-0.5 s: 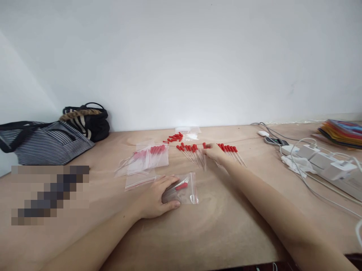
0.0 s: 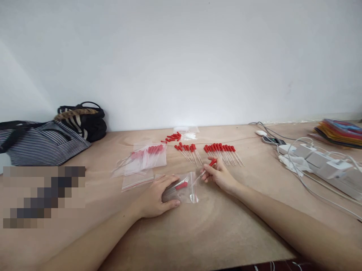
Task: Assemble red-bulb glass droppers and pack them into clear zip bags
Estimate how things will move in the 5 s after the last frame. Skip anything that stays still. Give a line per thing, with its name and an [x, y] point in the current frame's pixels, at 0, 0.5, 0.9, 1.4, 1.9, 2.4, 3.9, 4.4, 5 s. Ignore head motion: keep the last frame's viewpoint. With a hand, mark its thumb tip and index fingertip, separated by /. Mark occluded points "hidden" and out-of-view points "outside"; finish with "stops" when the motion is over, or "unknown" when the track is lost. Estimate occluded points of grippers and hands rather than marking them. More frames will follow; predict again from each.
red-bulb glass dropper: [205, 170] [192, 184] [179, 194] [177, 193] stops
red-bulb glass dropper: [196, 154] [196, 154] [196, 154] [196, 154] [195, 153] [208, 169] [177, 187] stops
red-bulb glass dropper: hidden hidden hidden hidden hidden [197, 154] [197, 154] [199, 154] [206, 145]
right hand: [203, 164]/[208, 160] [196, 183]/[200, 176] [189, 192]/[189, 193] [201, 154]/[202, 156] [192, 151]/[195, 153] [204, 169]/[212, 158] [185, 189]/[188, 190] [198, 154]/[200, 154] [204, 146]/[206, 137]

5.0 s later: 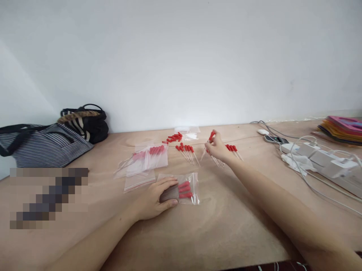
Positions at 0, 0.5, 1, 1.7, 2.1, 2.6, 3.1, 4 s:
red-bulb glass dropper: [208, 145] [215, 166] [203, 172] [186, 182] [188, 183] [183, 183] stops
left hand: [177, 202]/[180, 183] [180, 200]/[183, 182] [180, 199]/[180, 178] [180, 199]/[180, 178] [180, 199]/[181, 178] [181, 199]/[183, 178] [176, 191]/[179, 178] [176, 195]/[180, 179]
right hand: [205, 146]/[207, 137] [213, 160]/[218, 157] [205, 168]/[207, 167] [196, 181]/[194, 172] [196, 184]/[193, 174] [191, 176]/[191, 171] [191, 184]/[194, 172] unknown

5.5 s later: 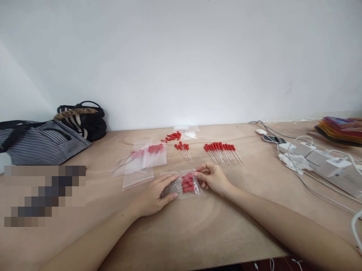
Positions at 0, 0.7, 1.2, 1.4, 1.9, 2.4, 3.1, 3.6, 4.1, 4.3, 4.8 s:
clear zip bag: hidden [178, 185] [179, 184] [179, 185] [190, 186] [176, 177] [179, 176] [180, 174] stops
red-bulb glass dropper: [188, 175] [180, 179] hidden hidden hidden hidden hidden hidden hidden hidden hidden
right hand: [194, 174]/[198, 172] [190, 178]/[189, 177] [191, 176]/[193, 180] [192, 178]/[195, 185] [213, 180]/[203, 182] [193, 185]/[186, 183] [197, 187]/[200, 191] [193, 188]/[189, 180] [195, 182]/[194, 185] [196, 182]/[198, 185] [193, 182]/[193, 182]

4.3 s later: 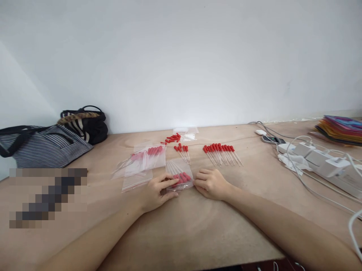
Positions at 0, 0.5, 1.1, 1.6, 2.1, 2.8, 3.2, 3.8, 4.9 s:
left hand: [177, 192]/[180, 182] [169, 189]/[173, 188] [172, 186]/[172, 188] [173, 188]/[169, 190] [169, 188]/[174, 186] [168, 186]/[171, 188] [173, 185]/[176, 183] [177, 183]/[178, 183] [174, 180]/[175, 181]
right hand: [195, 183]/[198, 187] [192, 184]/[193, 184] [188, 187]/[183, 187] [188, 188]/[187, 185] [192, 180]/[196, 184] [191, 179]/[192, 183] [186, 179]/[189, 182] [182, 179]/[184, 181] [185, 175]/[186, 179]

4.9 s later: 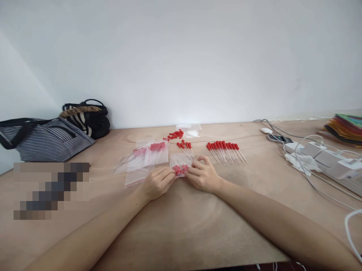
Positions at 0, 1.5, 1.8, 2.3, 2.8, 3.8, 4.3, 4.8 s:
left hand: [177, 177]/[178, 178] [176, 177]/[181, 176] [174, 177]/[179, 174] [175, 177]/[180, 174] [174, 178]/[180, 176] [167, 179]/[172, 179] [174, 187]/[176, 183] [173, 183]/[180, 184]
right hand: [188, 172]/[189, 176] [186, 172]/[184, 175] [187, 171]/[185, 174] [185, 172]/[183, 175] [182, 174]/[181, 177] [194, 173]/[191, 177] [195, 179]/[194, 180] [193, 179]/[195, 183]

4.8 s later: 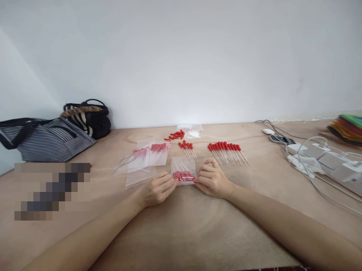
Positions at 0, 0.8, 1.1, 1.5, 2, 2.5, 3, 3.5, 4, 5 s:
clear zip bag: [183, 172] [183, 172] [182, 172] [162, 157] [152, 157] stops
clear zip bag: [130, 161] [130, 161] [130, 161] [130, 161] [130, 161] [114, 170] [165, 188] [178, 185] stops
left hand: [175, 185]/[181, 186] [173, 188]/[178, 190] [174, 181]/[180, 172] [159, 152]/[158, 148] [141, 149]/[140, 148] [126, 154]/[123, 154] [169, 163]/[170, 166] [196, 200]/[189, 166] stops
right hand: [195, 181]/[196, 184] [199, 177]/[204, 184] [199, 176]/[198, 179] [201, 169]/[199, 163] [201, 167]/[199, 164] [202, 168]/[198, 165] [202, 168]/[200, 169] [198, 180]/[198, 181] [198, 179]/[198, 181] [197, 183]/[195, 183]

